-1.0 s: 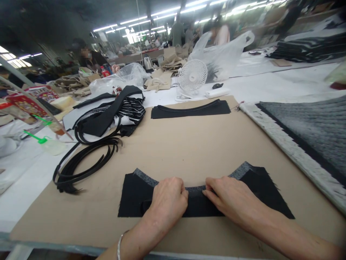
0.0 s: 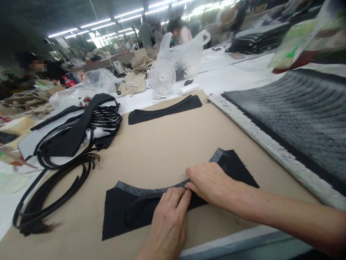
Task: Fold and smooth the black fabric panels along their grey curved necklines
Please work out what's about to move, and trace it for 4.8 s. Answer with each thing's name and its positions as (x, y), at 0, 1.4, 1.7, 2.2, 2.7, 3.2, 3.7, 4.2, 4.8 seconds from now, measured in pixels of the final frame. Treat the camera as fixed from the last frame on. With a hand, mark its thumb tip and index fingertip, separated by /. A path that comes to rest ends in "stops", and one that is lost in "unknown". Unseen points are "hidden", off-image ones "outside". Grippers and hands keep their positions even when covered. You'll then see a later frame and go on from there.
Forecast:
black fabric panel with grey curved neckline: (181, 195) (188, 194) (187, 190) stops
thin black curved strip: (180, 190) (186, 187) stops
left hand: (184, 205)/(196, 190) (194, 196)/(202, 180) (193, 195)/(202, 180) (195, 194)/(202, 180) stops
right hand: (190, 183)/(195, 182) (206, 173)/(212, 163) (218, 162)/(217, 159) (222, 158)/(220, 160) (221, 158)/(219, 159) (221, 156)/(223, 158) (221, 155)/(225, 158) (220, 156)/(222, 158) (218, 157)/(223, 152)

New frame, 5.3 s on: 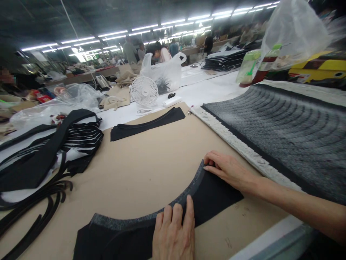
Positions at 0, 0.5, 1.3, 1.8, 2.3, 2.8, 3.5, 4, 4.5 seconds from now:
black fabric panel with grey curved neckline: (174, 213) (173, 222) (155, 238) (156, 236) (157, 235) (159, 233) (161, 236) (162, 235) (163, 232)
thin black curved strip: (173, 209) (170, 212) (151, 229) (152, 227) (153, 228) (156, 226) (160, 225) (160, 224) (162, 220)
left hand: (184, 217)/(190, 197) (188, 218)/(186, 199) (123, 229)/(124, 243) (118, 232)/(120, 235) (116, 229)/(118, 232) (118, 227)/(117, 232) (112, 228)/(117, 232) (109, 232)/(112, 228) (108, 229)/(107, 232)
right hand: (205, 166)/(206, 167) (201, 181)/(195, 176) (168, 230)/(153, 236) (171, 229)/(152, 231) (173, 227)/(152, 235) (171, 225)/(151, 234) (147, 237)/(126, 247) (140, 235)/(127, 239) (142, 234)/(128, 242)

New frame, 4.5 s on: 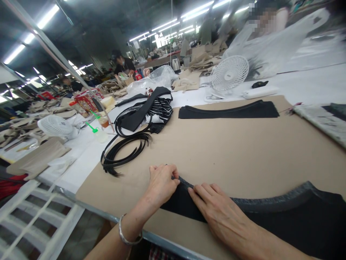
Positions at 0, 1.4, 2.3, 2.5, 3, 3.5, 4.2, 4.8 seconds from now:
black fabric panel with grey curved neckline: (230, 214) (228, 212) (222, 209) (221, 209) (221, 209) (222, 211) (220, 210) (214, 197)
thin black curved strip: (230, 205) (228, 204) (223, 202) (223, 202) (222, 202) (223, 204) (222, 202) (212, 188)
left hand: (178, 180)/(178, 181) (178, 180)/(176, 181) (165, 172)/(167, 173) (165, 171)/(166, 173) (165, 170)/(166, 173) (159, 164)/(159, 166) (160, 185)/(171, 177) (154, 188)/(160, 181)
right hand: (205, 201)/(193, 198) (203, 202)/(191, 196) (193, 201)/(181, 188) (193, 202)/(181, 188) (196, 200)/(180, 188) (195, 201)/(181, 189) (193, 198)/(181, 190) (169, 190)/(167, 186)

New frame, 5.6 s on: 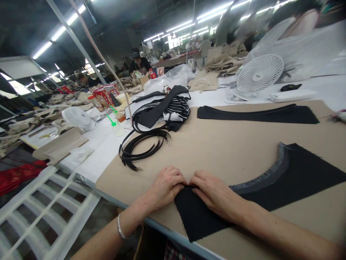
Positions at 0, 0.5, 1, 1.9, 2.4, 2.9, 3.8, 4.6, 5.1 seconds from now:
black fabric panel with grey curved neckline: (247, 201) (247, 200) (247, 199) (255, 198) (256, 199) (258, 200) (257, 199) (256, 200) (255, 202)
left hand: (182, 185)/(187, 188) (176, 187)/(185, 189) (173, 187)/(184, 186) (194, 192)/(204, 188) (194, 188)/(209, 192) (198, 193)/(210, 191) (178, 197)/(186, 190) (212, 220)/(211, 200) (198, 203)/(202, 188)
right hand: (195, 189)/(192, 192) (199, 193)/(192, 195) (199, 194)/(192, 194) (209, 196)/(206, 190) (216, 193)/(213, 191) (220, 194)/(219, 200) (223, 199)/(219, 204) (222, 199)/(218, 202) (222, 200)/(217, 202)

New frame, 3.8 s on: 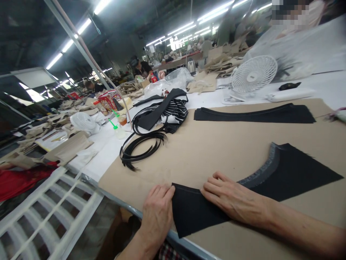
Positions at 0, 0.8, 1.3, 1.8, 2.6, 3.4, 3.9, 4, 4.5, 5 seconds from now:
black fabric panel with grey curved neckline: (242, 196) (240, 198) (239, 199) (238, 214) stops
left hand: (170, 195)/(178, 188) (199, 215)/(199, 198) (187, 200)/(191, 186) (181, 207)/(189, 202) (192, 200)/(200, 198) (194, 199)/(200, 201) (195, 198)/(202, 201) (195, 198)/(202, 201) (196, 198)/(205, 203) (194, 218)/(205, 204)
right hand: (210, 197)/(208, 201) (211, 197)/(207, 200) (210, 197)/(206, 199) (219, 205)/(219, 195) (213, 207)/(208, 199) (218, 205)/(211, 203) (220, 204)/(210, 205) (220, 204)/(209, 205) (219, 206)/(212, 212) (217, 210)/(213, 212)

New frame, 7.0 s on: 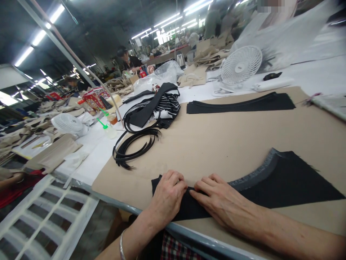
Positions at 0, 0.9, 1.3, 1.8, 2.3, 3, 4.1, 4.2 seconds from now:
black fabric panel with grey curved neckline: (228, 199) (229, 200) (228, 199) (221, 199) (216, 200) stops
left hand: (184, 187)/(188, 191) (180, 185)/(185, 188) (179, 194)/(187, 193) (176, 203)/(185, 192) stops
right hand: (200, 200)/(194, 200) (200, 200)/(192, 199) (198, 198)/(193, 199) (188, 189)/(189, 194) (186, 186)/(185, 193) (192, 185)/(190, 192) (191, 189)/(187, 190) (192, 189)/(187, 190)

